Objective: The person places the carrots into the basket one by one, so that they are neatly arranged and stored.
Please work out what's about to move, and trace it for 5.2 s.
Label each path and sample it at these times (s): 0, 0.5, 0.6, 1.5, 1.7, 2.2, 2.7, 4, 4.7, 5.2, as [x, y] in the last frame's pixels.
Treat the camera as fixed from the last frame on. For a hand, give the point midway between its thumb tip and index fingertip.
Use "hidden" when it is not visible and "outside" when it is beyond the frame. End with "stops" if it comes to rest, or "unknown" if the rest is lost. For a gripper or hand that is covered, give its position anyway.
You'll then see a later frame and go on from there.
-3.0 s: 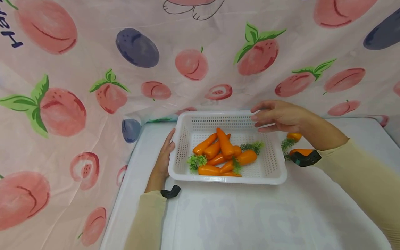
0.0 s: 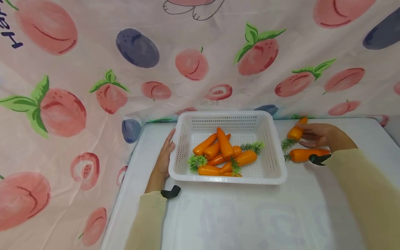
yellow-orange toy carrot: [298, 130] [298, 130] [299, 130] [300, 129] [301, 128] [303, 124] [301, 122] [285, 118] [270, 120] [259, 122]

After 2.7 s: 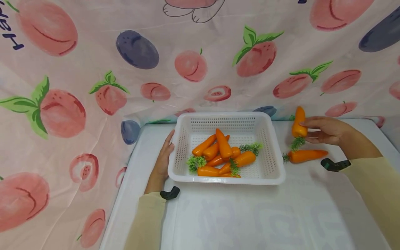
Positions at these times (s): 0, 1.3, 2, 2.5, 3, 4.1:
yellow-orange toy carrot: [299, 123] [283, 118] [268, 121] [257, 123] [248, 125] [239, 126]
right hand: [299, 122] [284, 116] [270, 118] [260, 120] [251, 123] [241, 124]

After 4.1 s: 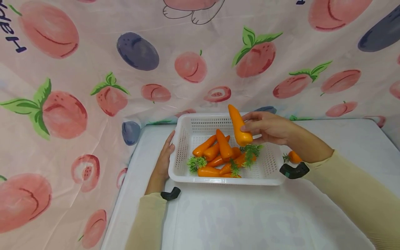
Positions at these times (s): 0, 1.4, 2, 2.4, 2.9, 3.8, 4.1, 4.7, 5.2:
yellow-orange toy carrot: [239, 126] [209, 143] stops
orange toy carrot: [296, 158] [296, 158] [296, 158] [296, 158] [296, 158] [296, 158] [296, 158] [309, 155] [308, 155]
right hand: [241, 125] [237, 124] [242, 124] [250, 123] [270, 122] [297, 133] [300, 142] [296, 151] [294, 154]

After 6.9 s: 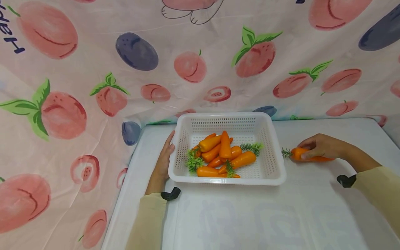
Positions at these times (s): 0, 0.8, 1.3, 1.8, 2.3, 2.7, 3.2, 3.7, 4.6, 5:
orange toy carrot: [309, 156] [316, 155] [315, 149] [312, 144] [307, 137] [296, 134] [279, 128] [256, 127] [236, 131] [234, 132]
right hand: [298, 153] [301, 150] [301, 140] [298, 134] [293, 122] [286, 116] [272, 109] [251, 108] [232, 111] [230, 113]

